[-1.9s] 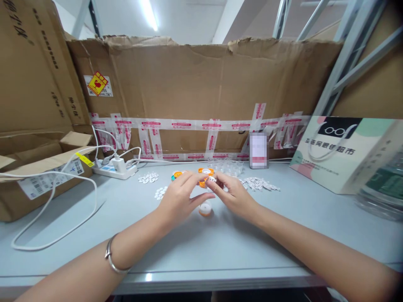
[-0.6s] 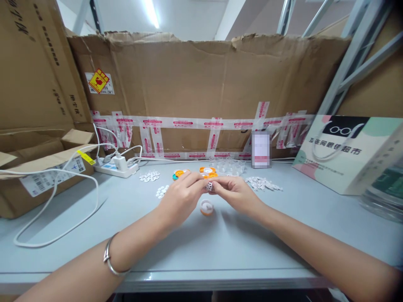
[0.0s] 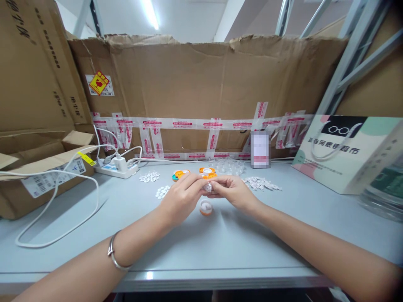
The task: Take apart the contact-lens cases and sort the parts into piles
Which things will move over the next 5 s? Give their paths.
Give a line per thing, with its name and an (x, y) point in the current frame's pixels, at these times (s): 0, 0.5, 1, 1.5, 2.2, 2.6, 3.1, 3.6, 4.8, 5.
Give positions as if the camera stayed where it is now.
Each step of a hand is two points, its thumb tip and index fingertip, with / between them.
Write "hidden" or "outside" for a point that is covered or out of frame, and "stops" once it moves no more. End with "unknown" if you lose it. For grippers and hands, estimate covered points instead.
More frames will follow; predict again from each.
white lens basket: hidden (206, 180) (199, 176) (199, 175) (207, 181) (209, 186) (209, 185) (225, 172) hidden hidden
white basket holder stem: hidden (204, 180) (197, 177) (197, 176) (205, 181) (206, 184) (207, 184) (199, 175) (210, 183) (246, 166)
left hand: (203, 187)/(209, 185) (205, 185)/(206, 179) (200, 179)/(203, 179) (199, 177)/(202, 177) (205, 189)/(206, 182) (204, 188)/(206, 188) (204, 186)/(206, 188) (198, 179)/(200, 173) (209, 192)/(210, 181) (206, 190)/(206, 179)
right hand: (208, 184)/(202, 186) (214, 186)/(212, 185) (232, 177)/(233, 177) (237, 175)/(235, 176) (208, 182)/(207, 183) (209, 185)/(207, 186) (211, 183)/(211, 187) (226, 172)/(228, 174) (215, 177)/(215, 181) (243, 168)/(246, 171)

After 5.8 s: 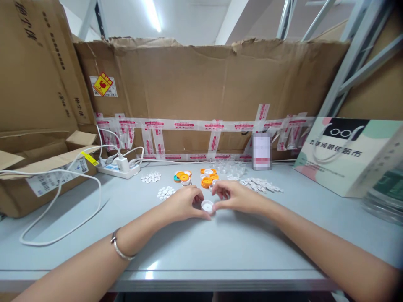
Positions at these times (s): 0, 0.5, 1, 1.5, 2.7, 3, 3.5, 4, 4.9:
white round inner cap: (208, 206) (211, 199) (211, 195) (205, 190) stops
left hand: (213, 221)/(203, 206) (209, 217)/(205, 211) (204, 219)/(204, 212) (207, 221)/(206, 212) (204, 216)/(201, 217) (202, 210)/(200, 215) (180, 189)/(183, 194) (175, 197)/(179, 200) (210, 218)/(201, 212)
right hand: (213, 208)/(215, 197) (212, 206)/(210, 199) (212, 201)/(205, 192) (212, 195)/(209, 192) (206, 222)/(209, 212) (205, 221)/(209, 211) (207, 220)/(209, 211) (207, 221)/(208, 211) (207, 216)/(208, 213)

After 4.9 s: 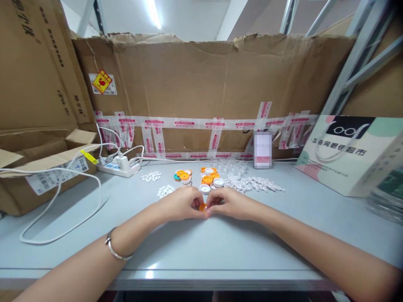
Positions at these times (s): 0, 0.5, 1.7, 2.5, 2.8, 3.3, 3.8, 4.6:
left hand: (210, 217)/(201, 211) (206, 216)/(202, 212) (207, 218)/(203, 211) (209, 219)/(206, 212) (209, 219)/(206, 211) (208, 217)/(204, 211) (209, 206)/(208, 202) (163, 178)/(162, 180)
right hand: (207, 215)/(207, 212) (212, 215)/(210, 212) (214, 214)/(214, 210) (215, 218)/(213, 211) (215, 219)/(214, 210) (216, 215)/(215, 211) (208, 195)/(210, 193) (210, 193)/(209, 197)

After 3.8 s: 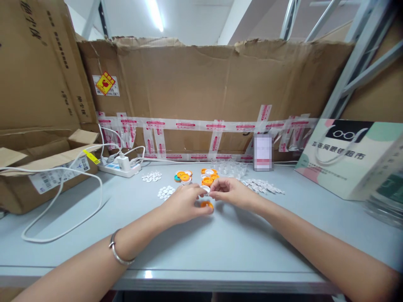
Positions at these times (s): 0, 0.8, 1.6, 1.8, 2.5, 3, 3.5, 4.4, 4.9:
orange round lid: (207, 206) (207, 208) (207, 208) (206, 208) (207, 207) (209, 206) (212, 204) (223, 168) (212, 173)
left hand: (209, 206)/(208, 203) (164, 179)/(163, 181) (166, 184)/(166, 186) (194, 191)/(195, 192) (206, 205)/(205, 206) (205, 205)/(200, 207) (206, 204)/(201, 206) (163, 173)/(163, 175) (141, 189)/(144, 187)
right hand: (209, 196)/(211, 194) (210, 194)/(209, 198) (211, 216)/(209, 206) (210, 215)/(206, 205) (208, 213)/(206, 208) (207, 215)/(207, 210) (206, 214)/(210, 209) (221, 172)/(220, 166) (212, 175)/(210, 170)

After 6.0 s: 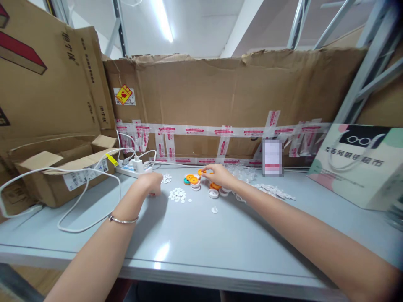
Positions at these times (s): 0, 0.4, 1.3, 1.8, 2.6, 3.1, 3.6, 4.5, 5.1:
orange round lid: (201, 172) (193, 176) stops
left hand: (154, 194)/(155, 196) (153, 194)/(153, 196) (215, 210)/(221, 215) (178, 171)/(181, 171) (156, 173)/(158, 172) (159, 173)/(160, 174) (164, 172)/(162, 171) (160, 175)/(159, 176) (159, 173)/(157, 177)
right hand: (202, 175)/(200, 174) (196, 175)/(196, 174) (275, 181)/(277, 181) (268, 173)/(271, 175) (287, 165)/(287, 168) (293, 167)/(292, 169) (290, 167)/(289, 170) (285, 167)/(284, 169) (282, 167)/(282, 170)

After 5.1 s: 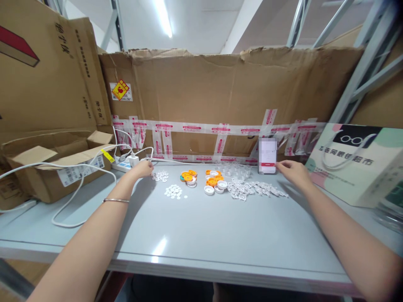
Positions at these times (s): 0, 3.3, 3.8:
left hand: (155, 170)/(153, 173) (188, 179)/(189, 178) (189, 179)/(191, 179)

